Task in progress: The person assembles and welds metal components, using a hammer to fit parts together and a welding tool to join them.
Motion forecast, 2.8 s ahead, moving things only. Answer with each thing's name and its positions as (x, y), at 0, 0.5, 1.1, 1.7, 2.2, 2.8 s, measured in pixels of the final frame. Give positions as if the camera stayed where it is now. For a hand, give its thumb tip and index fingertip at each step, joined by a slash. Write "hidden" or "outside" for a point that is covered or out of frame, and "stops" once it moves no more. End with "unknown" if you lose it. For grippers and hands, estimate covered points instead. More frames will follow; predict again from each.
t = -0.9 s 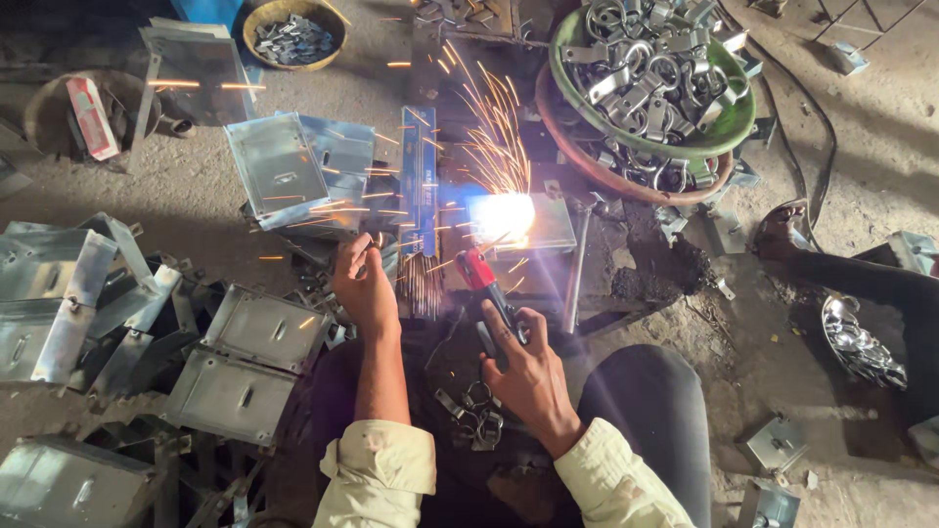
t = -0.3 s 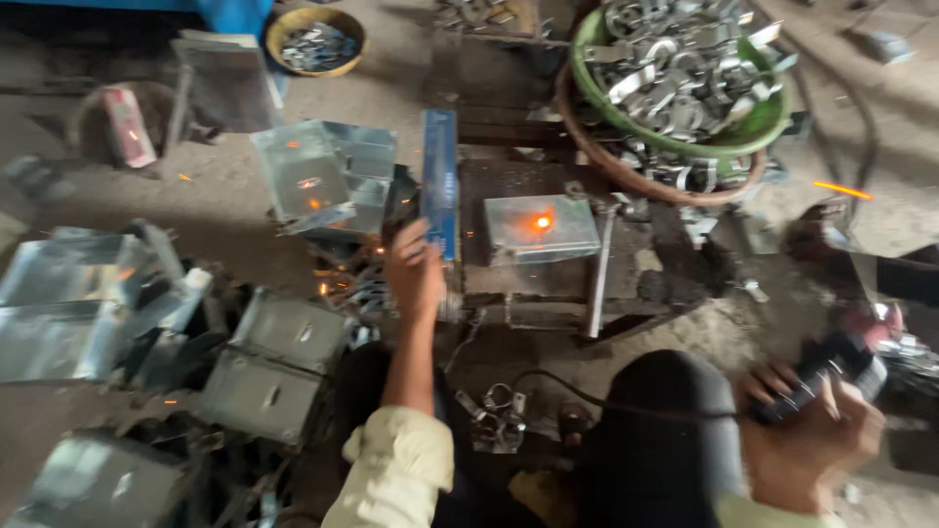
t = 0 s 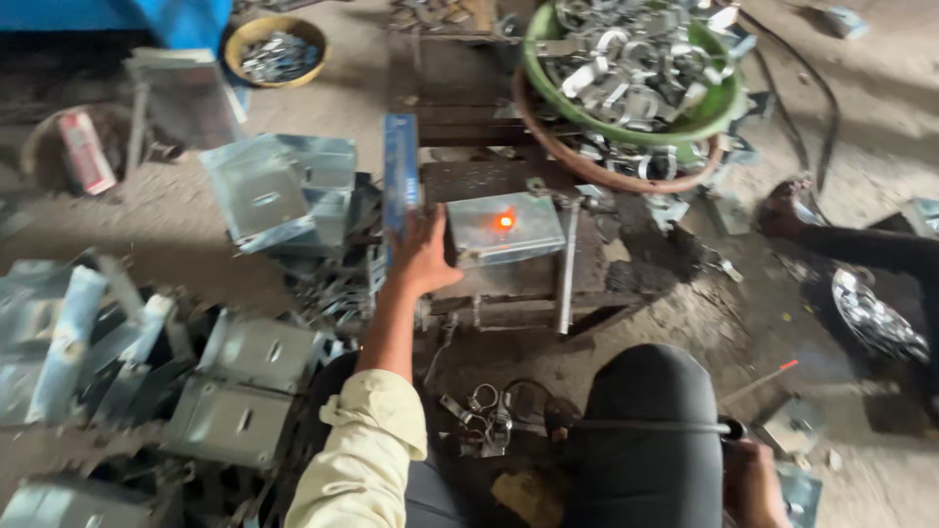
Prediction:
rectangular sheet metal box: (505, 229) (493, 219) (794, 325) (840, 493) hidden hidden
left hand: (459, 273)/(437, 203) (469, 266)/(415, 215) (709, 438)/(687, 389) (405, 355)/(402, 324) (347, 340)/(335, 319) (153, 468)/(113, 487)
right hand: (734, 427)/(718, 425) (748, 408)/(749, 400) (714, 394)/(723, 385) outside (720, 256)/(711, 250) (513, 368)/(511, 342)

